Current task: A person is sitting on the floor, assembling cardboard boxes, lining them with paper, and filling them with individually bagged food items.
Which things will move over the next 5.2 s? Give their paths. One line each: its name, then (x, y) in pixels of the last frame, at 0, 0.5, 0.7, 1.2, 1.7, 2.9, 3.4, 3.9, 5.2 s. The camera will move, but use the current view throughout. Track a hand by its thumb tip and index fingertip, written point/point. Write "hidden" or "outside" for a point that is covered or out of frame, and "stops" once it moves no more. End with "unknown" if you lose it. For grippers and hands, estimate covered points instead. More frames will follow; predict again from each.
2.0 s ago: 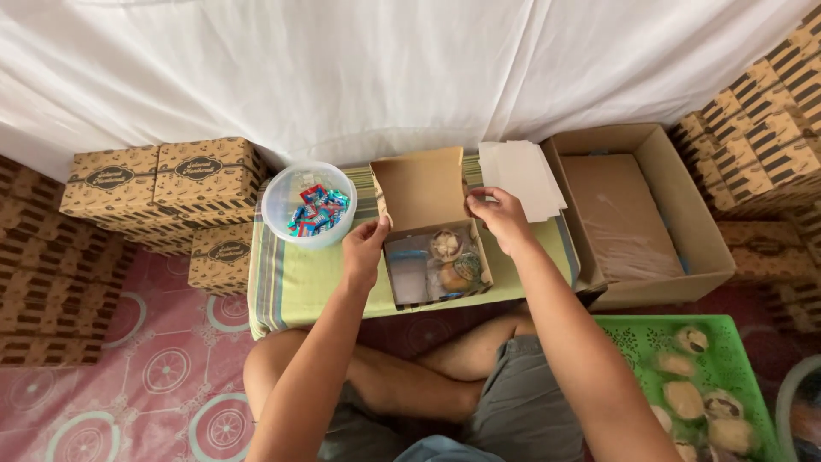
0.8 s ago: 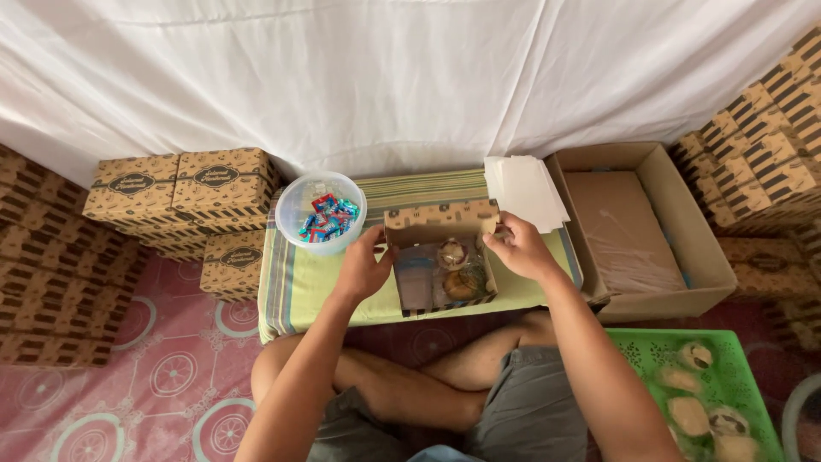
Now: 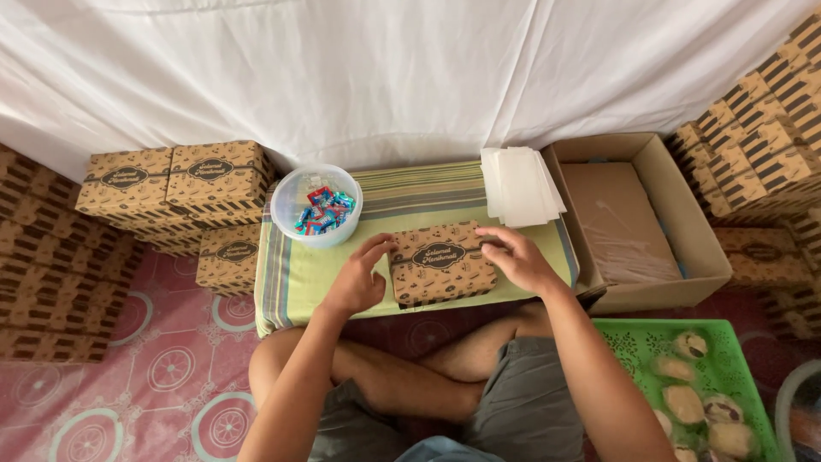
patterned cardboard snack box with food: (441, 263) (440, 258) (440, 259) (439, 259) (435, 273) (179, 355) (194, 283) (199, 257) (226, 245)
left hand: (375, 276)/(397, 246) (427, 297)/(419, 258) (441, 314)/(420, 257) (437, 276)/(389, 246) (408, 321)/(400, 310) (166, 394)/(173, 388) (179, 301)/(188, 308) (184, 279)/(189, 275) (180, 287)/(194, 279)
right hand: (484, 250)/(477, 232) (464, 276)/(467, 233) (466, 279)/(468, 237) (460, 271)/(476, 238) (476, 291)/(483, 265) (450, 320)/(439, 326) (409, 309)/(385, 318) (384, 317)/(368, 332) (386, 327)/(362, 342)

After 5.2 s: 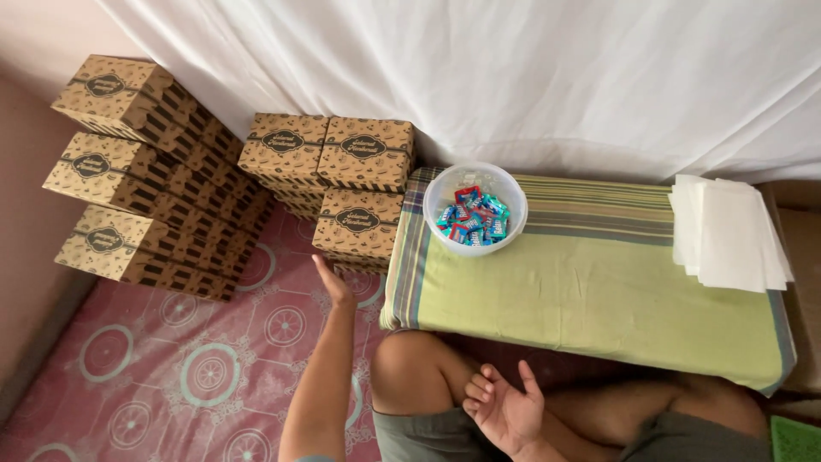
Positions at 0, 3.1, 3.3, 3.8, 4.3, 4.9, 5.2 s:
patterned cardboard snack box, empty: outside outside outside outside (665, 320) (657, 326) (655, 322)
right hand: (520, 362)/(494, 374) outside outside outside (755, 293)/(733, 279) (674, 358)/(702, 321) (670, 365)/(695, 330)

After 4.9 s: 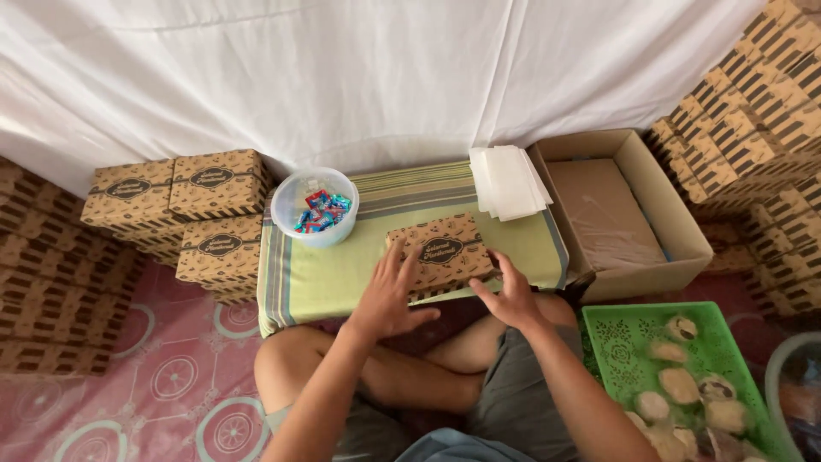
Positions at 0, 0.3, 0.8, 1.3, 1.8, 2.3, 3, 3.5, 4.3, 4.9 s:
left hand: (432, 316)/(417, 250) (429, 295)/(428, 229) (414, 208)/(403, 201) (406, 187)/(412, 193) (359, 161)/(364, 185) (381, 186)/(377, 184) (394, 200)/(393, 220) (414, 243)/(415, 229) (419, 237)/(419, 230) (430, 300)/(427, 285)
right hand: (471, 279)/(488, 248) (469, 285)/(484, 256) (478, 274)/(480, 263) (477, 275)/(481, 264) (476, 278)/(477, 266) (489, 259)/(484, 258) (455, 205)/(467, 205) (444, 239)/(439, 224) (442, 234)/(439, 225) (504, 216)/(509, 208)

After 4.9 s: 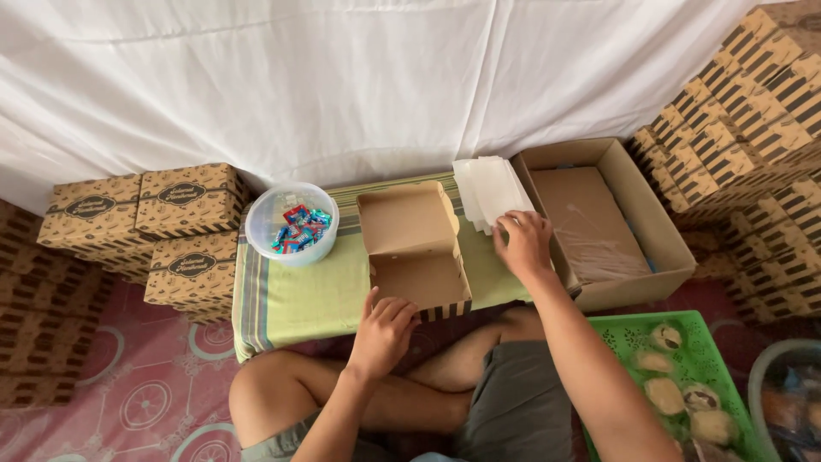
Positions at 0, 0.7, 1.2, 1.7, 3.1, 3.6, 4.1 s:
white paper liner sheet: (495, 191) (495, 191) (499, 193) (515, 193) (447, 318) (428, 348) (435, 349)
left hand: (418, 319)/(415, 305) (417, 316)/(410, 294) (419, 318)/(411, 299) (417, 327)/(409, 300) (403, 333)/(447, 320) (367, 344)/(407, 323) (360, 359)/(407, 333)
right hand: (493, 230)/(497, 221) (507, 216)/(512, 216) (489, 224)/(493, 220) (551, 198)/(545, 195) (493, 345)/(480, 342) (457, 370)/(464, 342) (475, 325)/(475, 299)

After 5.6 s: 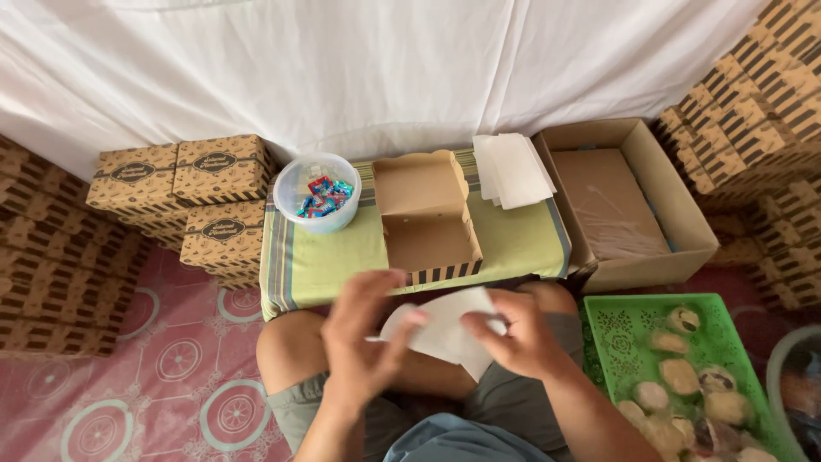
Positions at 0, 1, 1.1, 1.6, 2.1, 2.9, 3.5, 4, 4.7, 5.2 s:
white paper liner sheet: (445, 330) (458, 325) (459, 335) (448, 319) (416, 335) (420, 347) (398, 318) (450, 312) (449, 326) (456, 315)
left hand: (414, 313)/(395, 281) (437, 325)/(430, 312) (445, 337)/(440, 324) (412, 332)/(411, 320) (422, 346)/(428, 332) (411, 333)/(413, 322) (363, 313)/(360, 306) (491, 407)/(476, 376) (414, 320)/(426, 311) (425, 319)/(428, 310)
right hand: (469, 323)/(467, 318) (492, 307)/(494, 273) (493, 307)/(496, 258) (488, 292)/(484, 288) (432, 341)/(428, 325) (432, 335)/(431, 330) (473, 325)/(479, 325) (483, 317)/(465, 313) (488, 325)/(468, 321) (478, 321)/(466, 305)

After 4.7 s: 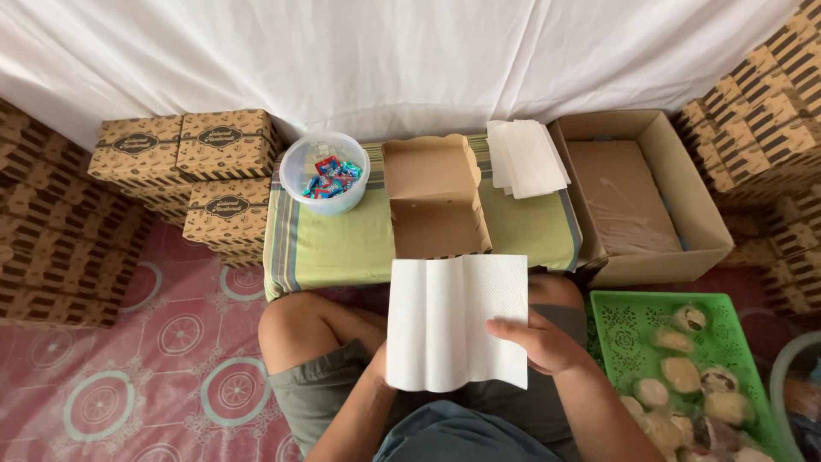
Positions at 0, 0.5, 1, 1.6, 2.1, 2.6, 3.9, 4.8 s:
white paper liner sheet: (457, 322) (464, 311) (458, 287) (439, 235) (442, 238) (437, 234) stops
left hand: (421, 315)/(433, 306) (433, 314)/(436, 305) (429, 298)/(415, 283) (424, 254)/(399, 230) (412, 222)/(412, 222) (402, 210)/(407, 210) (400, 214)/(414, 195) (404, 220)/(430, 180)
right hand: (496, 323)/(476, 319) (486, 319)/(474, 302) (483, 281)/(501, 289) (449, 206)/(451, 211) (449, 207)/(443, 208) (456, 201)/(445, 196) (421, 288)/(427, 270) (421, 288)/(438, 261)

